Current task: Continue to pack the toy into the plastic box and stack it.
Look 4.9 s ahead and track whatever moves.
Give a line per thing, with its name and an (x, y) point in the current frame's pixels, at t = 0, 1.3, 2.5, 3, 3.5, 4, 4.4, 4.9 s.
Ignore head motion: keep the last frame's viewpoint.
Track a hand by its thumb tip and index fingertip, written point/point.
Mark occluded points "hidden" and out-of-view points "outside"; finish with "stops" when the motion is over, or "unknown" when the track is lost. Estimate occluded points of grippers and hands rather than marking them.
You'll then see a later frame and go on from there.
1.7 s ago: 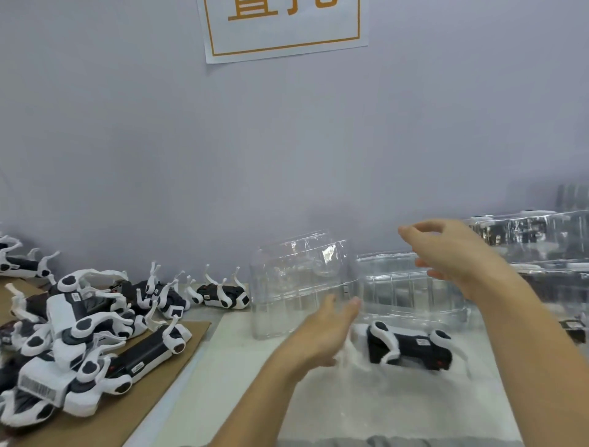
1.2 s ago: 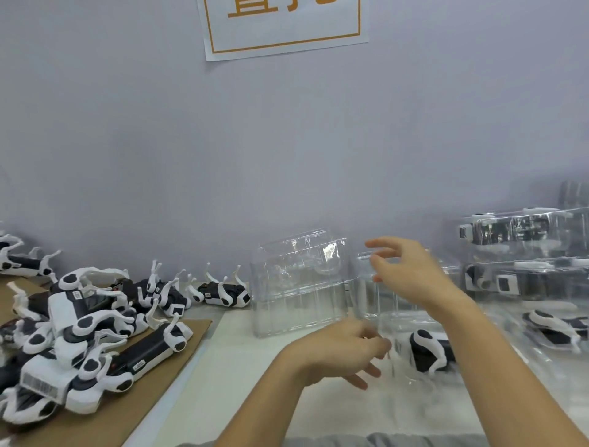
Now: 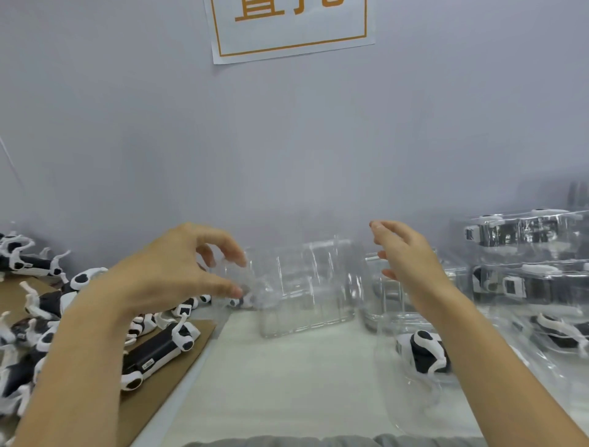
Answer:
black and white robot dog toy: (156, 352) (154, 350) (342, 242) (286, 232) (306, 248) (315, 265) (301, 287) (301, 328)
clear plastic tray: (271, 277) (295, 365) (295, 365) (295, 365) (295, 365) (302, 363) (308, 363) (310, 360)
left hand: (251, 291)/(251, 261) (198, 313)/(203, 311) (350, 262)/(337, 216) (263, 217)/(277, 219) (259, 228)/(280, 241) (263, 308)/(273, 312) (269, 313)/(279, 317) (268, 305)/(283, 313)
right hand: (374, 219)/(369, 223) (340, 270)/(330, 261) (355, 215)/(326, 237) (317, 224)/(317, 206) (308, 258)/(311, 247) (315, 275)/(314, 278) (309, 293)/(299, 283) (307, 330)/(299, 324)

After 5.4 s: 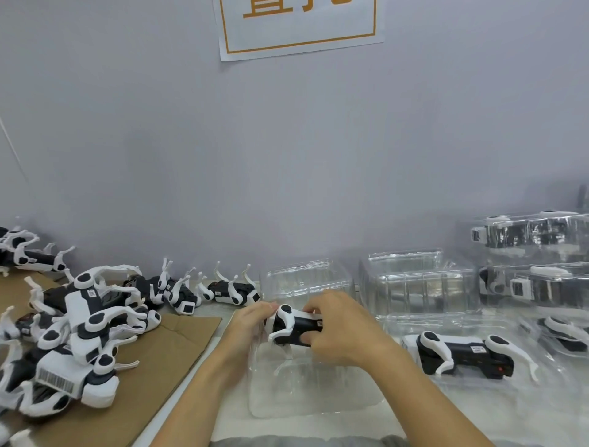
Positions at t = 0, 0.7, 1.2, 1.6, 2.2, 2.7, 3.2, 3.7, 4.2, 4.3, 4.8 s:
black and white robot dog toy: (309, 328) (311, 336) (312, 336) (310, 339) (302, 342) (302, 342) (310, 341) (313, 344) stops
left hand: (279, 306)/(285, 315) (279, 322)/(286, 316) (278, 328)/(284, 315) (277, 333)/(283, 316) (275, 335)/(284, 319) (274, 335)/(283, 320) (275, 333)/(283, 317) (329, 316)/(329, 307) (365, 335)/(346, 320) (365, 338)/(346, 319) (343, 329)/(334, 323)
right hand: (302, 333)/(305, 322) (294, 340)/(312, 334) (290, 340)/(307, 334) (289, 333)/(293, 315) (255, 343)/(268, 342) (257, 355)/(263, 326) (320, 336)/(307, 311) (326, 329)/(324, 320) (346, 323)/(339, 302) stops

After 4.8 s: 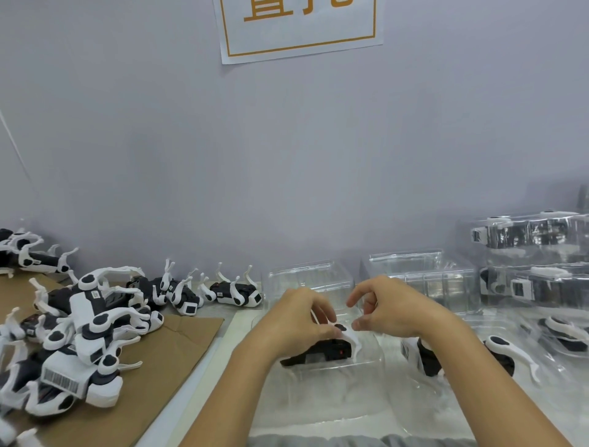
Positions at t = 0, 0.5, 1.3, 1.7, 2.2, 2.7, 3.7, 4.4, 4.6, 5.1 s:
black and white robot dog toy: (317, 346) (320, 343) (312, 345) (311, 349) (316, 346) (315, 345) (304, 308) (277, 219) (293, 223) (311, 223)
clear plastic tray: (318, 362) (318, 362) (318, 362) (318, 364) (320, 364) (319, 363) (301, 309) (278, 229) (292, 234) (310, 232)
left hand: (344, 330)/(335, 324) (352, 325)/(338, 322) (284, 307)/(280, 313) (277, 315)/(291, 319) (281, 310)/(291, 318) (304, 311)/(305, 312) (324, 340)/(314, 293) (304, 274)/(284, 219) (316, 281)/(301, 222) (332, 279)/(319, 221)
right hand: (346, 323)/(344, 302) (345, 324)/(343, 308) (289, 326)/(287, 312) (275, 344)/(268, 332) (321, 328)/(324, 331) (320, 320)/(320, 329) (341, 263)/(336, 250) (328, 254)/(342, 217) (329, 229)/(370, 182) (339, 220)/(363, 189)

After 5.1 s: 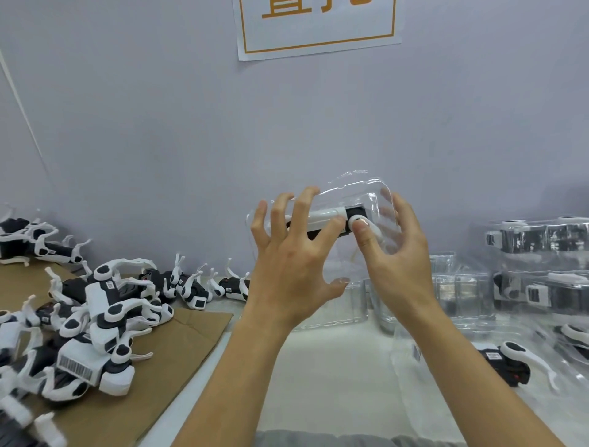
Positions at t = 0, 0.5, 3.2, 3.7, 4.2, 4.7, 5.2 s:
black and white robot dog toy: (326, 221) (324, 216) (277, 213) (310, 233) stops
clear plastic tray: (324, 230) (324, 223) (266, 216) (303, 233) stops
left hand: (344, 278)/(333, 219) (356, 264)/(334, 211) unknown
right hand: (354, 219)/(379, 188) (363, 210)/(386, 176) (294, 258)/(284, 248) (328, 191)/(330, 185) (315, 211)/(323, 197) (316, 204)/(322, 194) (319, 207)/(324, 198)

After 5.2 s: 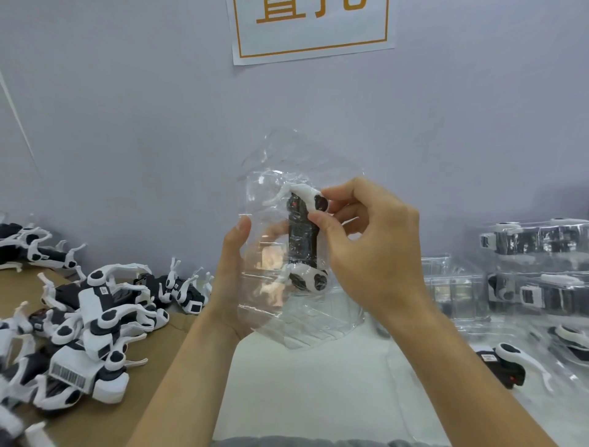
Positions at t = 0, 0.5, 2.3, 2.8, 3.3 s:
black and white robot dog toy: (306, 239) (300, 236) (311, 348) (309, 348) (315, 345)
clear plastic tray: (299, 238) (295, 237) hidden hidden (323, 364)
right hand: (313, 211)/(319, 202) (314, 217)/(307, 197) (274, 356)/(272, 330) (274, 360)/(270, 325) (307, 302)/(291, 304)

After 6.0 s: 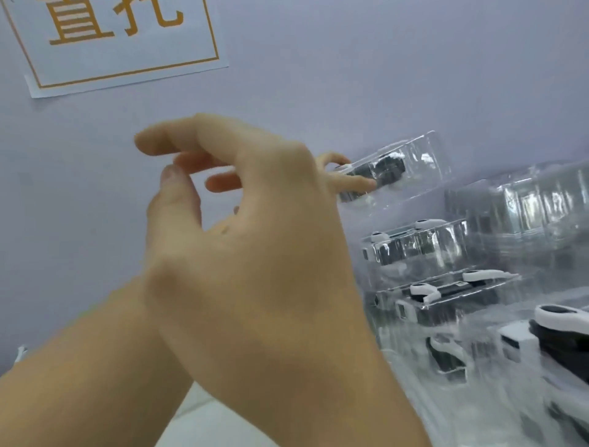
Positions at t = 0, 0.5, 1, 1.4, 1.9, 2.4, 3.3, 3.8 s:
clear plastic tray: (192, 353) (192, 353) (192, 353) (199, 365) (167, 306) (166, 350) (33, 317) (73, 310)
clear plastic tray: (193, 367) (193, 367) (193, 367) (200, 380) (170, 316) (164, 362) (201, 332) (193, 355)

